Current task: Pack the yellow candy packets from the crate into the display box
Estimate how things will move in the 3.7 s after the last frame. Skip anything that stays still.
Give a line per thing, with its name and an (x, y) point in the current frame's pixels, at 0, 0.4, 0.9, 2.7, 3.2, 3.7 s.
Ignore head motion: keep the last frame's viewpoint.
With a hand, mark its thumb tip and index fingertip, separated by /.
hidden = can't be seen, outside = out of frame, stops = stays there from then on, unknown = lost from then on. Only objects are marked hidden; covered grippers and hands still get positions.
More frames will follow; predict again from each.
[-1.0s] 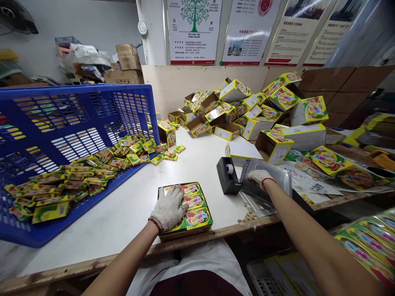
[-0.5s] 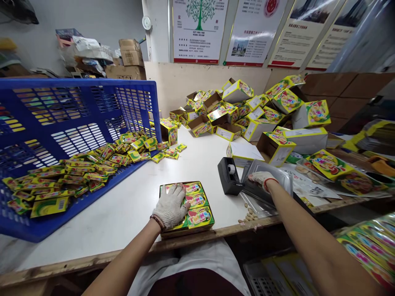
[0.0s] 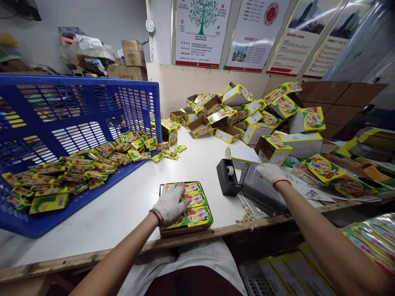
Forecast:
clear plastic lid: (229, 173) (193, 168) (183, 189) (189, 198) stops
left hand: (189, 195)/(186, 184) (180, 166)/(175, 145) (165, 172)/(163, 173) (210, 212)/(206, 190) stops

